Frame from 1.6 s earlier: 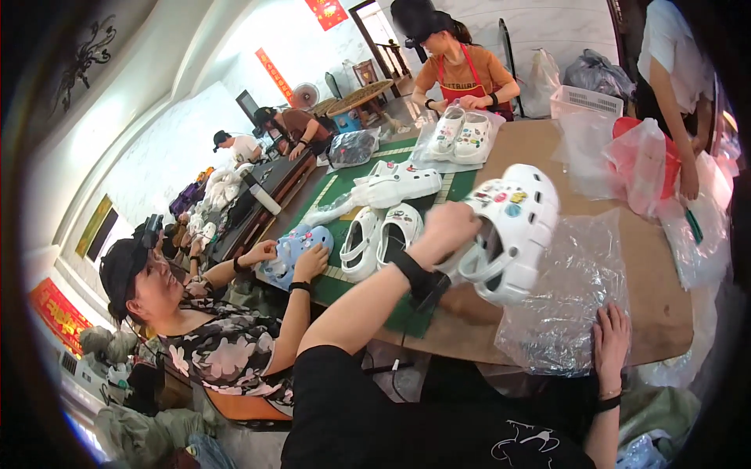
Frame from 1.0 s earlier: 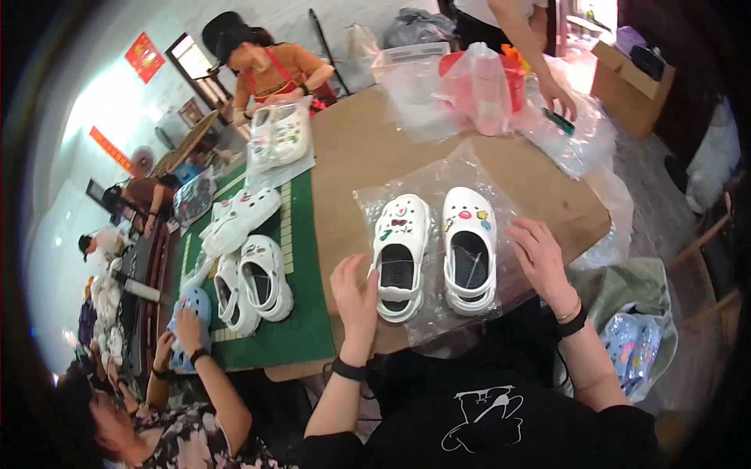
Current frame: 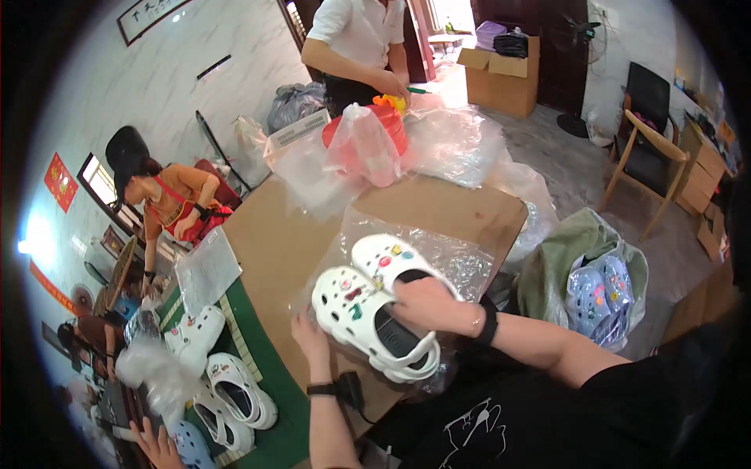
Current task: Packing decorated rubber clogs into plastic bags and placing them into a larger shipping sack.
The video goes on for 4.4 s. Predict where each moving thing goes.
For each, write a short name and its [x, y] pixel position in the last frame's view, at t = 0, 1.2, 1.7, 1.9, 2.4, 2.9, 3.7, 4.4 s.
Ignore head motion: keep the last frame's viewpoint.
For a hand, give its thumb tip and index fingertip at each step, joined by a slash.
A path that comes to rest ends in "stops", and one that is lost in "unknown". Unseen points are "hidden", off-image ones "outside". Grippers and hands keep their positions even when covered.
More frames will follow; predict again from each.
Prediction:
pair of white clogs with charms: [385, 303] [435, 264] stops
frosted white plastic bag: [158, 375] [252, 349] [287, 339] [300, 334] [311, 335] stops
left hand: [322, 318]/[309, 306] [258, 357]/[243, 335] [292, 346]/[276, 327] [318, 347]/[305, 327] [402, 340]/[389, 312] [424, 359]/[397, 329] [408, 410]/[390, 385] [411, 404]/[392, 374]
right hand: [399, 305]/[408, 295] [442, 265]/[448, 253] [468, 210]/[465, 216] [466, 142]/[464, 128] [477, 123]/[479, 106] [459, 133]/[454, 110] [439, 129]/[431, 114] [445, 150]/[444, 146]

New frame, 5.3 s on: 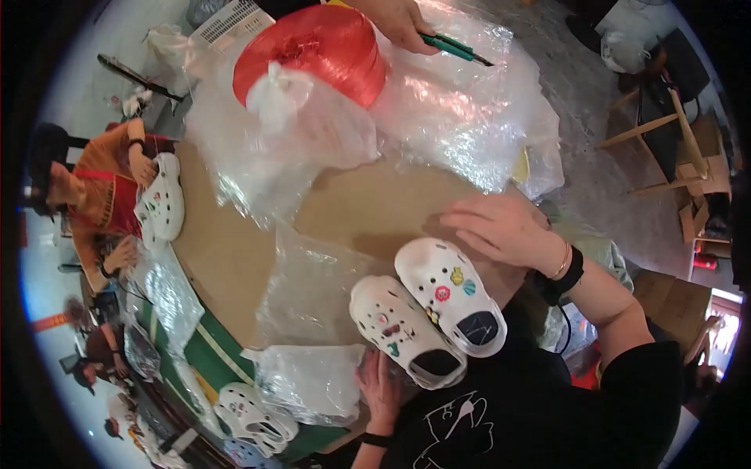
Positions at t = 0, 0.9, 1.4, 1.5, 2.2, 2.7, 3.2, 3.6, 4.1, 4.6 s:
pair of white clogs with charms: [429, 312] [441, 293] [462, 397] [450, 401] [421, 358] [392, 337] [400, 340] [400, 340] [394, 328] [396, 324]
clear plastic bag: [319, 293] [319, 293] [326, 297] [338, 294] [353, 331] [396, 379] [410, 358] [411, 355] [400, 344] [407, 352]
frosted white plastic bag: [307, 381] [297, 410] [318, 408] stops
left hand: [398, 375]/[382, 352] [334, 404]/[328, 402] [364, 380]/[361, 378] [363, 379]/[359, 376] [385, 403]/[387, 399] [427, 432]/[435, 432] [409, 416]/[389, 413] [412, 386]/[414, 377] [360, 380]/[366, 378] [347, 394]/[351, 377]
right hand: [462, 230]/[455, 219] [459, 297]/[467, 278] [493, 398]/[484, 382] [477, 401]/[466, 384] [441, 359]/[449, 344] [403, 350]/[406, 339] [493, 369]/[482, 376] [483, 324]/[461, 332] [464, 305]/[461, 312] [487, 301]/[479, 291]

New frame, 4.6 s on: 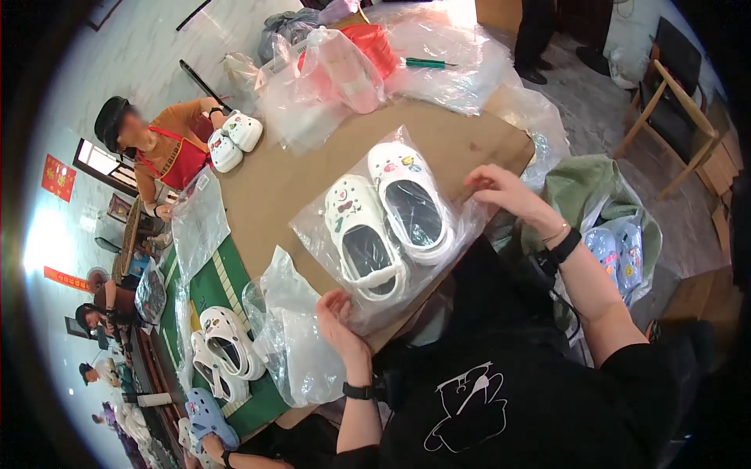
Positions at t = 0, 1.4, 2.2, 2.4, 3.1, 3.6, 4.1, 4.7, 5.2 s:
pair of white clogs with charms: [388, 219] [387, 216] [395, 206] [475, 206] [604, 303] [595, 272] [574, 252] [604, 217] [644, 238]
clear plastic bag: [392, 232] [385, 217] [388, 209] [470, 213] [596, 313] [587, 282] [573, 261] [601, 223] [642, 243]
green woven shipping sack: [598, 220] [598, 220] [598, 220] [598, 220] [589, 226] [623, 247] [621, 234] [637, 254] [619, 259]
left hand: [324, 302]/[336, 293] [370, 295]/[368, 297] [361, 280]/[328, 250] [417, 307]/[385, 265] [564, 261]/[549, 246] [539, 251]/[541, 243] [553, 269]/[539, 240] [507, 164]/[493, 154] [526, 231]/[526, 208]
right hand: [479, 196]/[470, 189] [439, 208]/[439, 194] [466, 222]/[455, 200] [559, 239]/[539, 229] [613, 356]/[609, 346] [612, 329]/[622, 306] [630, 273]/[624, 262] [640, 339]/[637, 327] [622, 338]/[616, 341]

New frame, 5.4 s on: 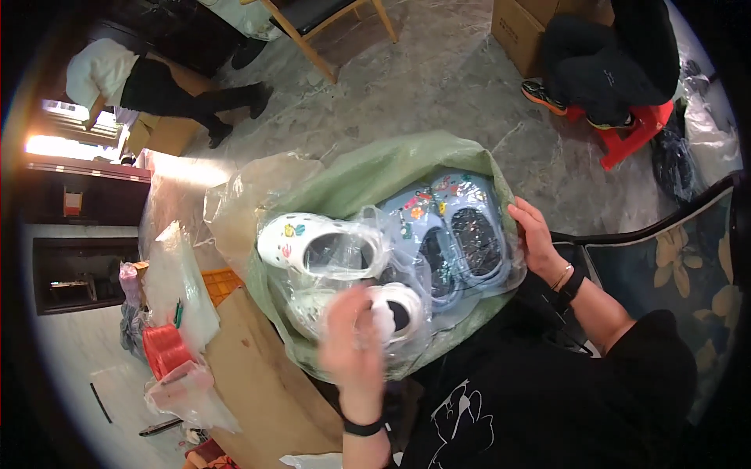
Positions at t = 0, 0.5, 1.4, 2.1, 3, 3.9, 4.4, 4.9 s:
pair of white clogs with charms: [340, 276] [340, 276] [340, 276] [333, 245] [391, 202] [396, 196] [399, 208] [423, 212]
clear plastic bag: [350, 279] [350, 279] [350, 279] [341, 246] [391, 208] [400, 202] [402, 214] [426, 216]
green woven shipping sack: [385, 249] [385, 242] [358, 249] [366, 219] [344, 203] [374, 220] [360, 231] [316, 284]
left hand: [376, 314]/[363, 295] [454, 248]/[459, 225] [401, 259]/[381, 227] [378, 265]/[385, 249] [373, 167]/[357, 149] [363, 271]/[343, 271] [252, 346]/[251, 333] [244, 327]/[242, 314]
right hand: [513, 204]/[505, 203] [493, 213]/[494, 206] [441, 194]/[420, 163] [335, 115]/[334, 115] [353, 109]/[351, 109] [402, 273]/[377, 255] [380, 241]/[358, 225] [491, 135]/[486, 120]

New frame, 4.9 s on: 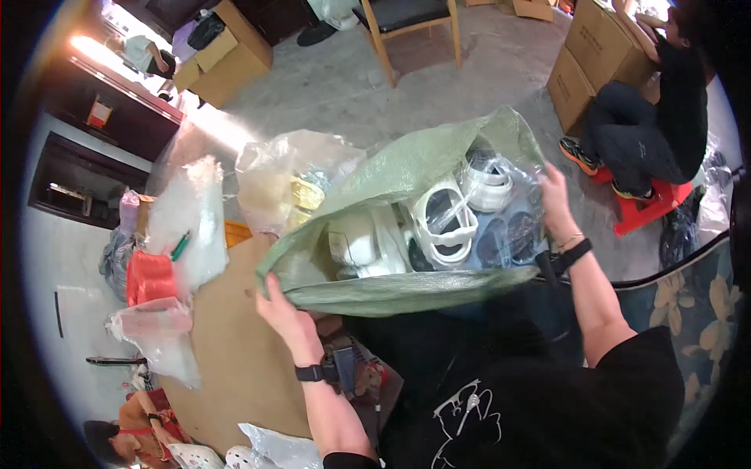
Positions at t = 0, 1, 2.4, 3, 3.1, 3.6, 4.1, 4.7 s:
frosted white plastic bag: [282, 449] [282, 449] [282, 449] outside outside [249, 399] [246, 399] [260, 402]
green woven shipping sack: [405, 223] [415, 211] [363, 340] stops
left hand: [267, 268]/[267, 257] [378, 283]/[355, 251] [339, 457]/[319, 456] outside outside [304, 436]/[273, 440] [302, 416]/[284, 417] [278, 464]/outside
right hand: [540, 170]/[538, 157] [548, 189]/[546, 176] [429, 262]/[405, 253] [290, 460]/[277, 447] [270, 452]/[268, 439] [228, 332]/[228, 336] [289, 395]/[266, 402] [329, 415]/[312, 416]

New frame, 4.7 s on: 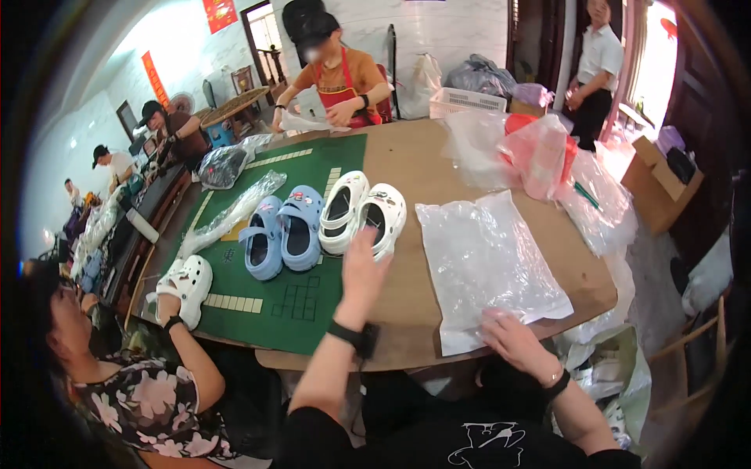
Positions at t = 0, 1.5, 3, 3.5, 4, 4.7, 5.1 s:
frosted white plastic bag: [487, 267] [487, 267] [489, 264] [488, 262] [484, 263] [479, 264] [472, 271]
pair of white clogs with charms: [363, 217] [383, 296] [525, 367] stops
left hand: [390, 258]/[373, 230] [356, 334]/[335, 311] [466, 311]/[469, 297] [474, 311]/[479, 299] unknown
right hand: [488, 342]/[481, 323] [369, 309]/[403, 288] [532, 393]/[547, 388] [526, 392]/[539, 384] [525, 392]/[539, 385] [529, 389]/[534, 374] [534, 386]/[544, 378]

